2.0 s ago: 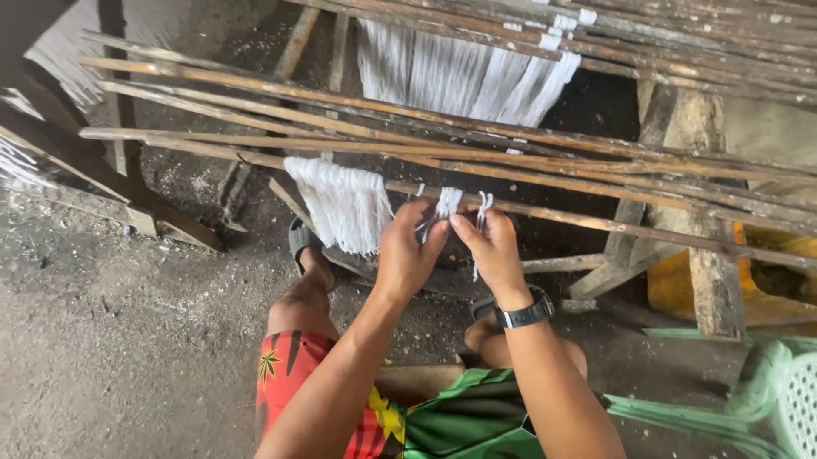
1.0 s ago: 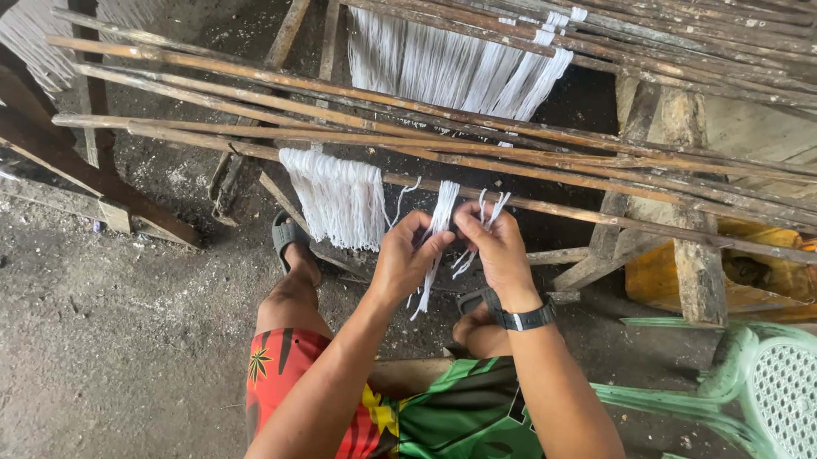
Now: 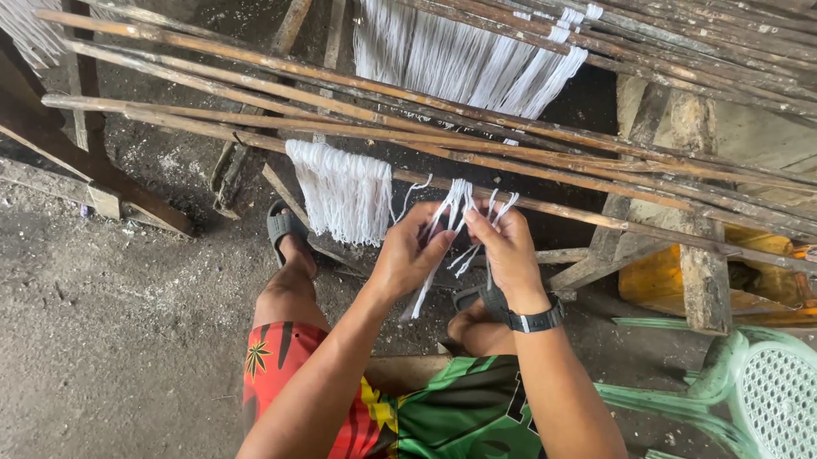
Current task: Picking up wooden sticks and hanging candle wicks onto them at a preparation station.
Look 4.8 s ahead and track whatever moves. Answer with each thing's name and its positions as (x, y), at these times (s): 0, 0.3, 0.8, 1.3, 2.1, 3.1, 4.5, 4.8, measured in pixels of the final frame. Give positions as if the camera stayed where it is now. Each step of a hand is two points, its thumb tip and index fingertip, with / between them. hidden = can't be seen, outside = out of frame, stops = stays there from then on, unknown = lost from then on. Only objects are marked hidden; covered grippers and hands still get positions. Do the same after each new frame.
small bunch of white wicks: (494, 217) (493, 219) (489, 209) (493, 223) (495, 229) (498, 225) (505, 236) (504, 239)
small bunch of white wicks: (447, 223) (445, 227) (451, 225) (464, 199) stops
left hand: (451, 237)/(447, 222) (447, 226)/(445, 232) (418, 313)/(411, 309) (451, 250)/(443, 236) (459, 225)/(458, 215) (462, 244)/(461, 246) (471, 221)/(474, 229) (474, 221)/(481, 218)
right hand: (468, 213)/(467, 214) (466, 214)/(462, 211) (446, 213)/(447, 211) (466, 230)/(463, 220) (485, 238)/(476, 235) (472, 241)/(471, 235) (512, 228)/(508, 223) (513, 228)/(513, 223)

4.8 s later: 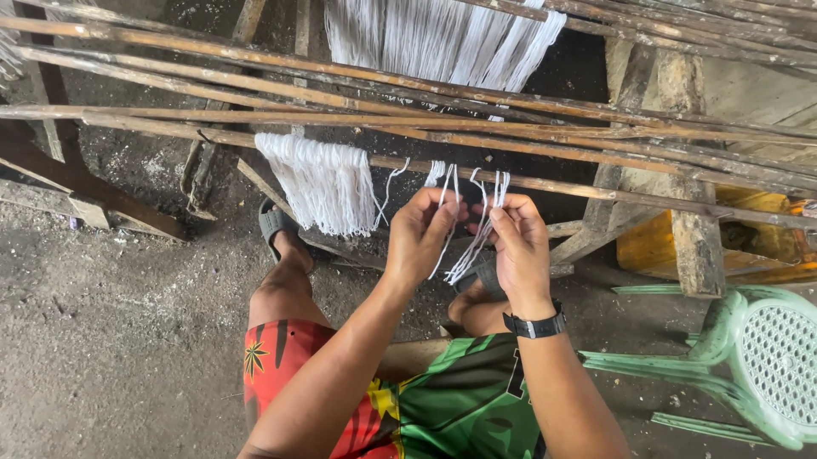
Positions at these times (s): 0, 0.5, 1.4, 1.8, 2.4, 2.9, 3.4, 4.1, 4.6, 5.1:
small bunch of white wicks: (489, 219) (495, 223) (494, 218) (494, 217) (496, 217) (508, 202) (504, 201) (496, 204) (488, 204) (489, 224)
single white wick: (447, 191) (464, 191) (459, 194) (459, 194) (461, 201) (457, 194) (465, 190) (461, 195) (458, 198) (453, 204)
left hand: (455, 203)/(462, 200) (483, 211)/(489, 204) (463, 217)/(463, 217) (465, 226)/(462, 220) (476, 236)/(471, 232) (458, 222)/(458, 218) (484, 208)/(484, 203) (461, 215)/(464, 220) (446, 224)/(449, 238) (432, 240)/(440, 252)
right hand: (496, 208)/(497, 202) (515, 212)/(516, 208) (496, 222)/(501, 214) (491, 223)/(501, 218) (500, 226)/(497, 214) (508, 209)/(515, 209) (505, 203)/(505, 197) (495, 205)/(495, 189) (486, 212)/(479, 185) (494, 235)/(487, 208)

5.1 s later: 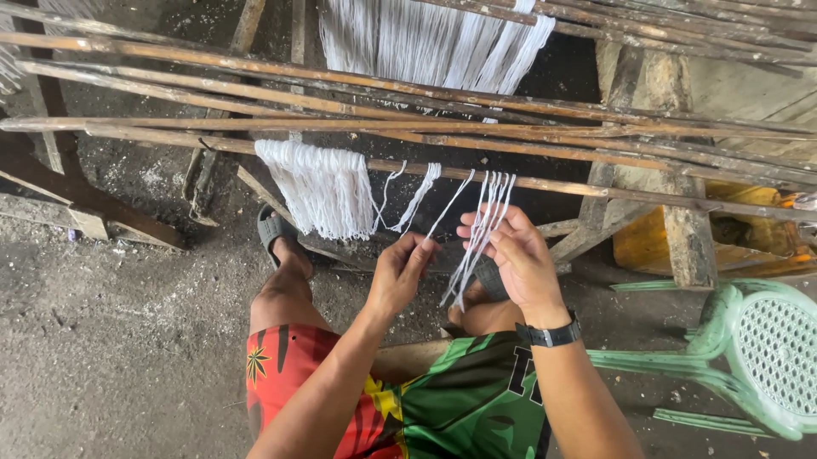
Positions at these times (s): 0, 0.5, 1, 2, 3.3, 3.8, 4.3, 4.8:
small bunch of white wicks: (485, 223) (483, 239) (486, 230) (482, 227) (540, 216) (530, 242) (523, 244) (518, 242)
single white wick: (449, 205) (467, 216) (455, 216) (447, 222) (444, 224) (438, 225) stops
left hand: (430, 240)/(439, 252) (462, 273)/(458, 272) (444, 271)/(445, 274) (456, 273)/(451, 275) (417, 276)/(433, 289) stops
right hand: (491, 234)/(483, 208) (474, 244)/(476, 233) (481, 239)/(484, 240) (473, 239)/(471, 233) (534, 224)/(531, 217) (539, 246)/(537, 236) (529, 252)/(531, 241) (509, 251)/(510, 242)

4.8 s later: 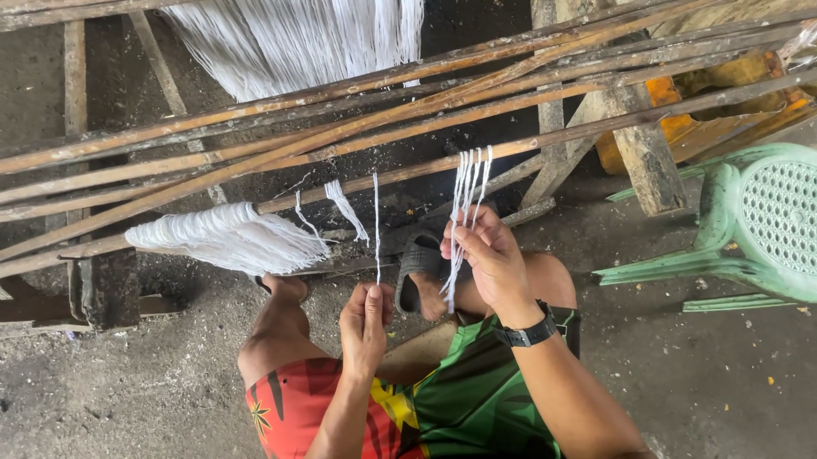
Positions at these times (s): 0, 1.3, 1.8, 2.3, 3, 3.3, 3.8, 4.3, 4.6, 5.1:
small bunch of white wicks: (465, 217) (469, 219) (471, 224) (472, 223) (477, 222) (478, 222) (477, 223) (481, 223) (483, 220) (561, 167)
right hand: (458, 230)/(458, 218) (472, 231)/(464, 220) (473, 237)/(472, 229) (471, 242)/(473, 232) (486, 242)/(484, 236) (485, 243)/(484, 238) (487, 246)/(486, 242) (499, 247)/(492, 244) (499, 246)/(494, 242) (563, 200)/(570, 188)

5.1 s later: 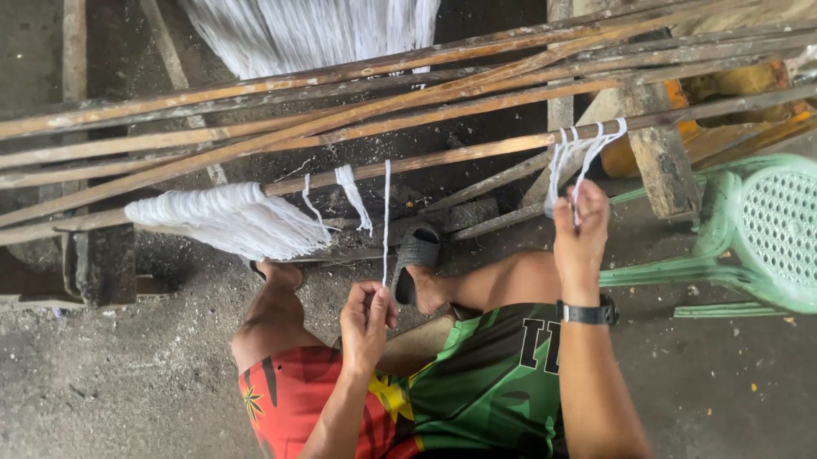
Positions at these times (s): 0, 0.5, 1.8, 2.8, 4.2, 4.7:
small bunch of white wicks: (574, 163) (539, 164) stops
small bunch of white wicks: (354, 196) (354, 196) (390, 182) (401, 210) stops
single white wick: (387, 223) (409, 240) hidden hidden hidden hidden
left hand: (383, 289)/(390, 293) (422, 307)/(424, 308) (409, 256)/(394, 233) (382, 208)/(376, 184) (408, 245)/(405, 249) (398, 238)/(402, 254)
right hand: (571, 197)/(580, 185) (365, 221)/(368, 180) (358, 213)/(358, 189) (400, 220)/(398, 210) (400, 229)/(401, 222) (405, 216)/(405, 218)

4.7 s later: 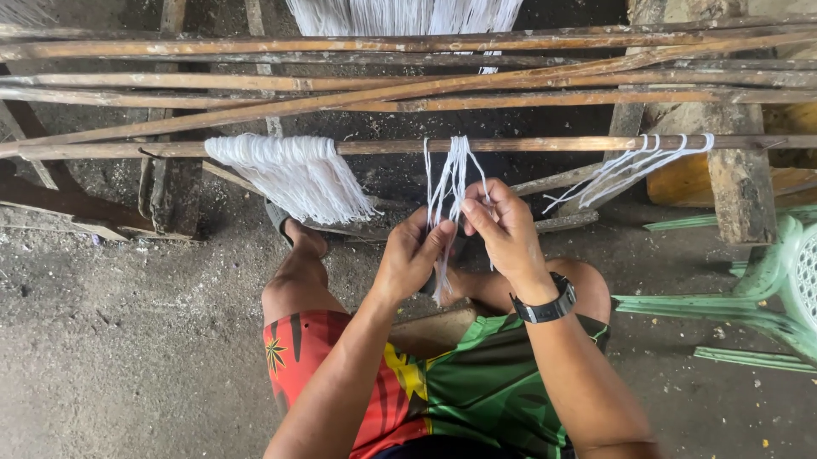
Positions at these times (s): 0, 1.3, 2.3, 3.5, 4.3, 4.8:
left hand: (453, 222)/(452, 239) (455, 240)/(441, 235) (414, 288)/(414, 294) (416, 235)/(427, 227) (448, 250)/(436, 257) (418, 288)/(420, 289)
right hand: (465, 201)/(463, 203) (449, 216)/(447, 210) (439, 206)/(444, 202) (466, 242)/(470, 235) (446, 236)/(442, 224) (458, 235)/(456, 219)

